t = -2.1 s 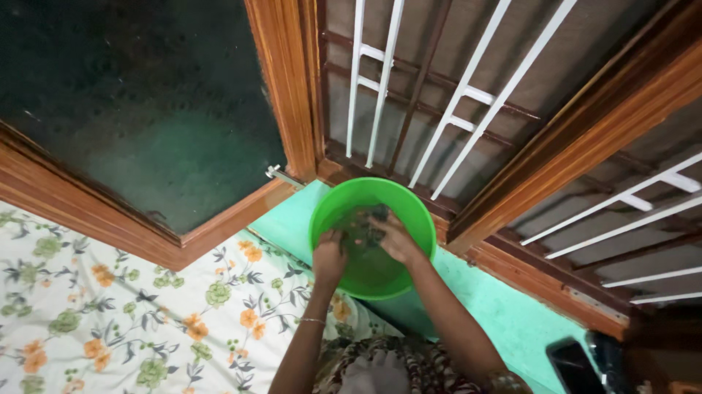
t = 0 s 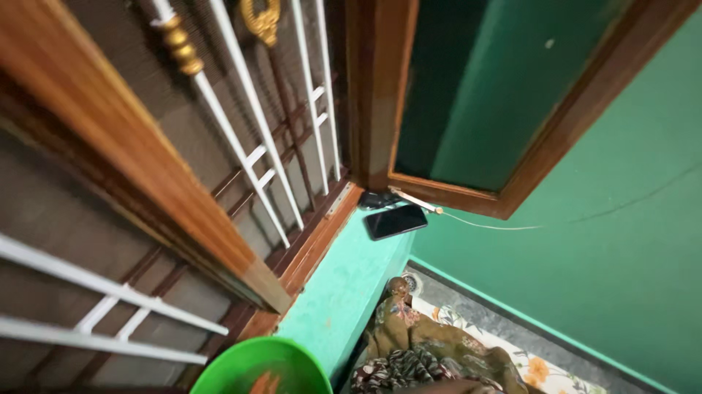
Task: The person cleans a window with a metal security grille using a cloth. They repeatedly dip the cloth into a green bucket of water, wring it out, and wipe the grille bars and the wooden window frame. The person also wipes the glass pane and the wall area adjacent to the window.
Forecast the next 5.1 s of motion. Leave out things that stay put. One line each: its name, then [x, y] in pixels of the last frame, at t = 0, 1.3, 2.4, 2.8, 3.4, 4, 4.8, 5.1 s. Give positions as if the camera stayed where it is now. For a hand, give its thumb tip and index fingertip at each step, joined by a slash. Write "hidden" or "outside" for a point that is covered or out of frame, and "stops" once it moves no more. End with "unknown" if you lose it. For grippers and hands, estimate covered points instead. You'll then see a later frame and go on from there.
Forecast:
small grey cloth: hidden outside outside [683, 77] outside outside [466, 21] outside
left hand: [281, 331]/[286, 323] outside outside outside outside outside outside outside
right hand: outside outside outside [680, 95]/[687, 71] outside outside [467, 44]/[460, 15] outside

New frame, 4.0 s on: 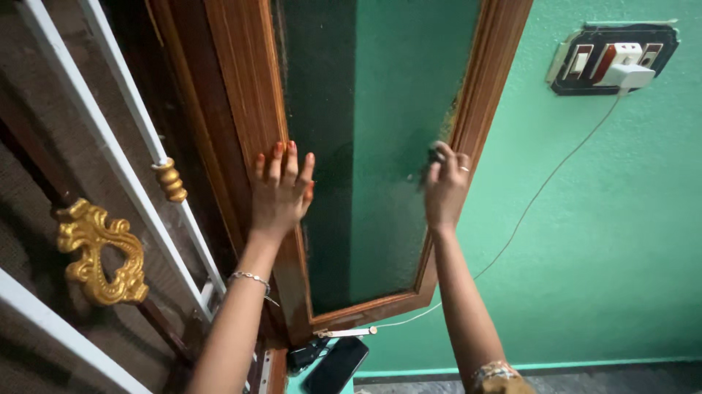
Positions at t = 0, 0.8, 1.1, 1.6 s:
small grey cloth: [433, 156] [317, 211] [410, 140] [367, 122]
left hand: [313, 182]/[312, 156] [299, 187]/[297, 154] [302, 187]/[303, 152] [308, 177]/[308, 141]
right hand: [439, 164]/[439, 148] [325, 225]/[312, 209] [415, 144]/[417, 129] [371, 135]/[360, 121]

